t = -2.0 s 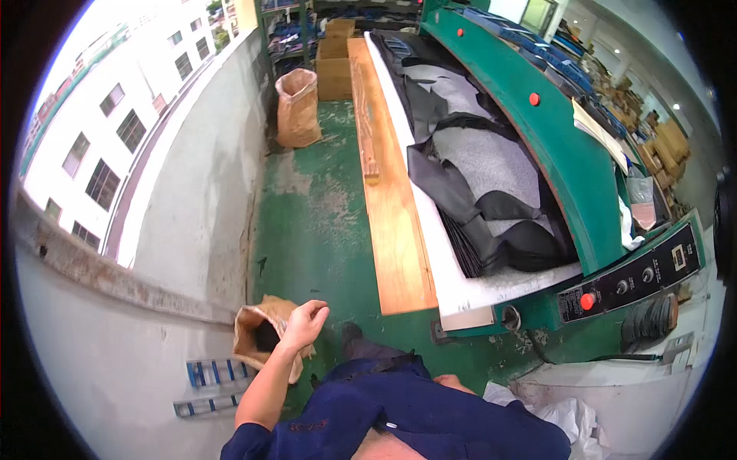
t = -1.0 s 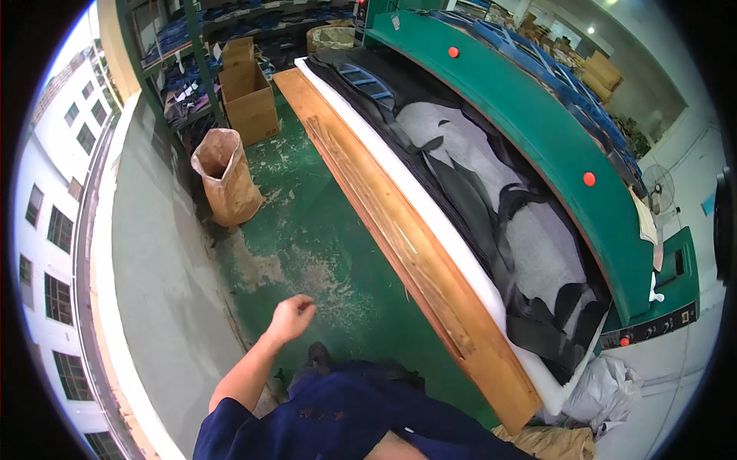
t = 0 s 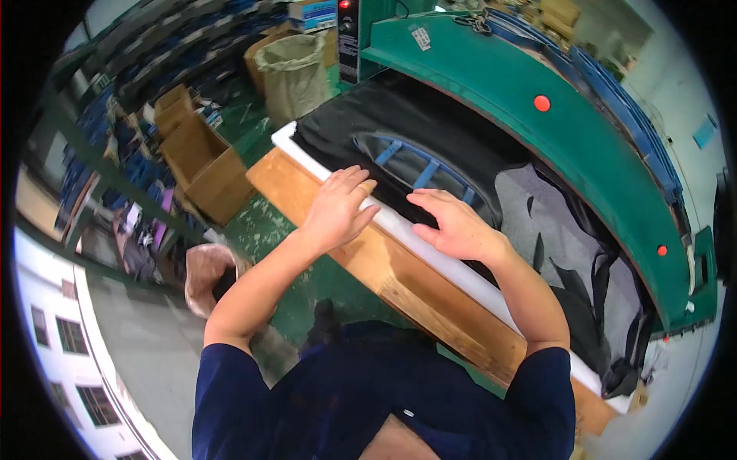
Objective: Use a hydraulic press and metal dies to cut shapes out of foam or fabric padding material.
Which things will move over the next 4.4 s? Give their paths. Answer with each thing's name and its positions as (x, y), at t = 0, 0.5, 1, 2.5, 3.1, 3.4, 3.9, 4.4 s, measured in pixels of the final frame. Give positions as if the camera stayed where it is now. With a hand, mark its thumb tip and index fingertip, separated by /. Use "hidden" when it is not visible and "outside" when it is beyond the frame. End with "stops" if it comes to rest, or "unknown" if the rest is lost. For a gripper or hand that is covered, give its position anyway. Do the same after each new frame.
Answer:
long boat-shaped blue cutting die: (424, 170) (433, 180) (434, 183) (439, 161) (504, 44) outside (506, 17) hidden
small D-shaped cutting die: hidden hidden hidden (687, 216) (687, 216) (687, 216) (680, 219) (689, 264)
left hand: (373, 210)/(372, 183) (371, 197)/(377, 167) (370, 203)/(378, 174) (350, 189)/(358, 163) (447, 125)/(459, 98) (506, 17)/(503, 5) (507, 15)/(497, 14) (488, 23)/(486, 16)
right hand: (421, 227)/(416, 198) (401, 163)/(419, 159) (399, 165)/(423, 168) (435, 159)/(456, 158) (504, 68)/(510, 27) (672, 211)/(682, 203) (679, 229)/(684, 231) (687, 287)/(690, 288)

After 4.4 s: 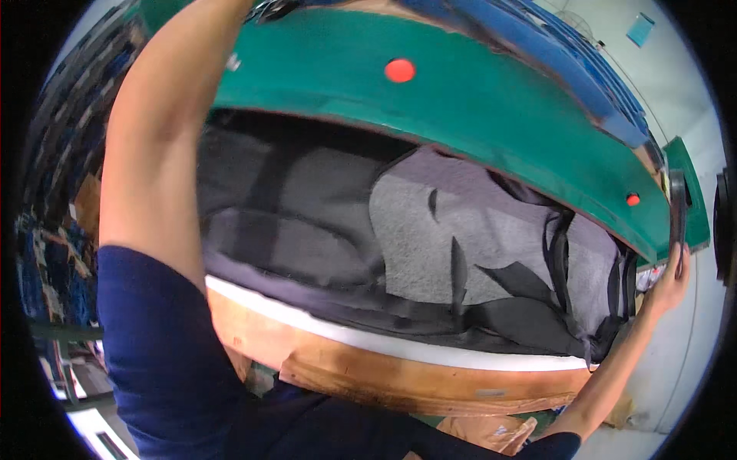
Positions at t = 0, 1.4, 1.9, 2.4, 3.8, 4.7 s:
small D-shaped cutting die: (677, 219) (187, 310) (206, 178) (211, 186) (203, 196) (206, 195)
left hand: outside (203, 324)/(193, 312) (221, 164)/(211, 156) (220, 163)/(211, 161) (170, 196)/(173, 186) (188, 210)/(194, 199)
right hand: (678, 248)/(682, 244) (226, 301)/(217, 287) (334, 269)/(335, 252) (348, 294)/(351, 277) (224, 248)/(220, 216) (214, 232)/(215, 220)

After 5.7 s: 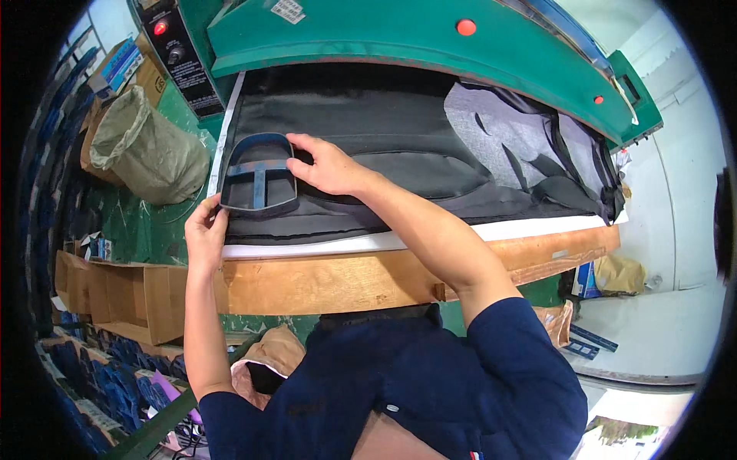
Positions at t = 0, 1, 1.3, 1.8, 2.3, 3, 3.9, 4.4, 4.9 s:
long boat-shaped blue cutting die: hidden hidden hidden hidden hidden hidden hidden outside (370, 114)
small D-shaped cutting die: (260, 176) (278, 168) (289, 161) (287, 162) (272, 174) (261, 178) stops
left hand: (224, 210)/(223, 194) (236, 217)/(224, 197) (230, 200)/(230, 185) (222, 192)/(221, 182) (241, 211)/(233, 193) (235, 216)/(227, 196) (224, 232)/(218, 208) (228, 229)/(221, 205) (229, 222)/(222, 199)
right hand: (289, 163)/(289, 135) (306, 154)/(304, 130) (314, 149)/(307, 127) (313, 148)/(308, 125) (308, 156)/(305, 131) (299, 146)/(298, 113) outside (496, 21)/outside (437, 150)/(434, 139)

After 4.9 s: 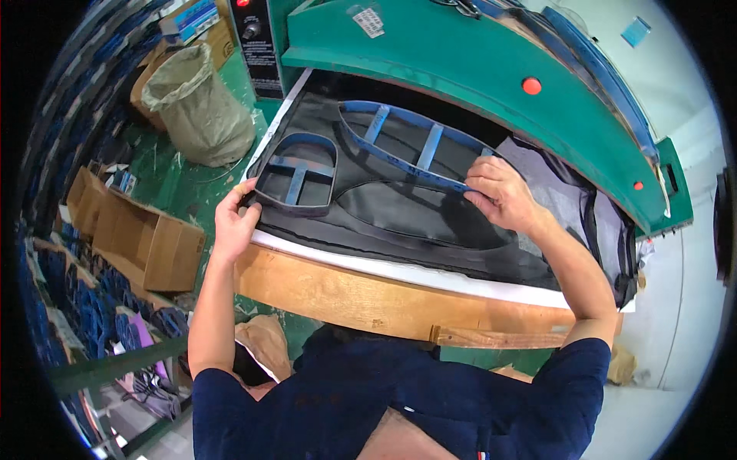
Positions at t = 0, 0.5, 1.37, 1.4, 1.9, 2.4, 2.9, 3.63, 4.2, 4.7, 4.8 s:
left hand: (254, 206)/(255, 183) (239, 210)/(242, 186) (350, 164)/(368, 112) (350, 164)/(367, 112) (354, 167)/(368, 113) (358, 151)/(363, 96) (323, 177)/(284, 128) (326, 177)/(287, 131) (327, 177)/(291, 131) (292, 138)/(290, 127) (286, 136)/(286, 129)
right hand: (470, 198)/(470, 186) (455, 191)/(452, 180) (490, 176)/(488, 157) (489, 176)/(487, 158) (489, 179)/(488, 162) (490, 179)/(490, 164) (492, 187)/(494, 167) (492, 204)/(494, 185) (492, 205)/(493, 187) stops

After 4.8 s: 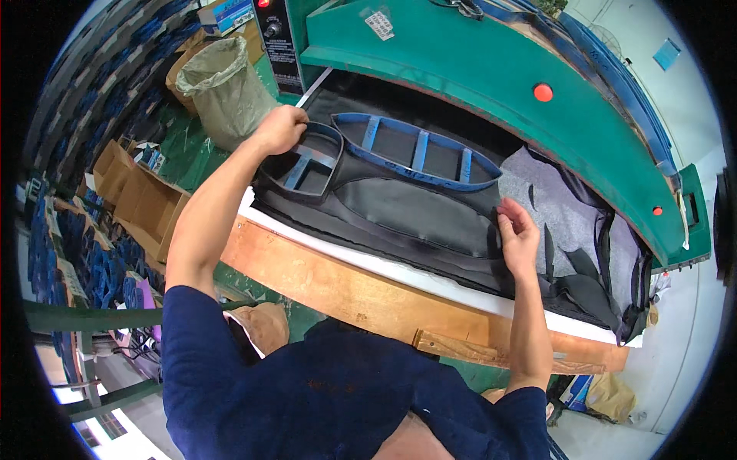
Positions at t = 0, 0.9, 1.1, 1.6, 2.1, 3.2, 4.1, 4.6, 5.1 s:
small D-shaped cutting die: (302, 160) (312, 283) (311, 270) (326, 276) (326, 276) (326, 276) (326, 276) (326, 276) (339, 187)
wooden sliding tray with white cutting board: (421, 313) (421, 313) (421, 313) (421, 313) (469, 330) (482, 286) (474, 250) stops
stack of black and grey fabric: (457, 207) (457, 207) (457, 207) (457, 207) (478, 217) (518, 225) (507, 210) stops
left hand: (300, 127)/(301, 122) (271, 266)/(275, 257) (274, 270)/(275, 262) (344, 302)/(332, 292) (465, 337)/(469, 332) (460, 314)/(452, 315) (520, 161)/(514, 161) (357, 198)/(347, 187) (317, 181)/(307, 178)
right hand: (501, 217)/(503, 201) (521, 308)/(525, 294) (534, 315)/(537, 301) (570, 348)/(573, 342) (566, 354)/(568, 350) (551, 347)/(552, 346) (646, 265)/(640, 269) (601, 283)/(598, 288) (564, 290)/(563, 293)

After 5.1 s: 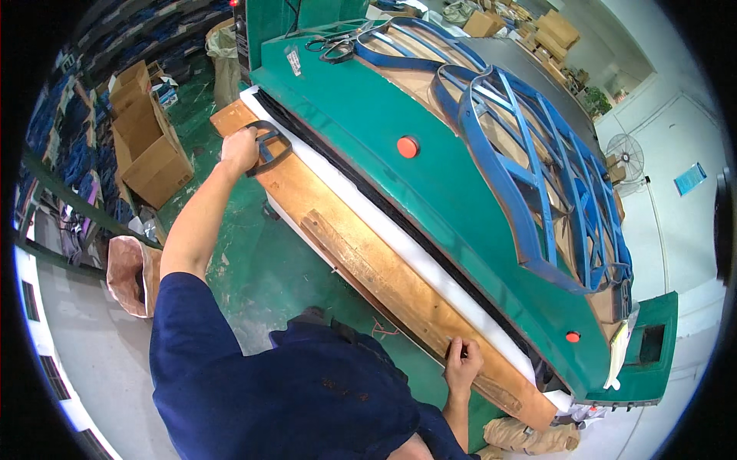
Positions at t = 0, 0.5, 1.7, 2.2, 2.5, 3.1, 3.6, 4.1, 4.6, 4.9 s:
small D-shaped cutting die: (265, 147) (269, 149) (180, 235) (195, 190) (214, 118) (260, 103) (264, 102) (265, 95) (270, 99) (271, 99)
wooden sliding tray with white cutting board: (380, 274) (386, 266) (393, 260) (366, 296) (343, 297) (286, 262) stops
stack of black and grey fabric: (415, 236) (414, 232) (440, 215) (424, 229) (411, 223) (367, 203) stops
left hand: (256, 142)/(252, 137) (272, 140)/(269, 134) (193, 220)/(188, 209) (209, 183)/(214, 173) (230, 108)/(229, 99) (272, 93)/(276, 93) (267, 91)/(271, 93) (263, 105)/(259, 90) (265, 141)/(277, 108) (265, 141)/(277, 108)
right hand: (456, 339)/(455, 343) (448, 330)/(448, 336) (427, 324)/(432, 323) (397, 364)/(404, 362) (407, 370)/(409, 370) (356, 249)/(361, 246) (353, 151)/(356, 147) (322, 123)/(317, 113) stops

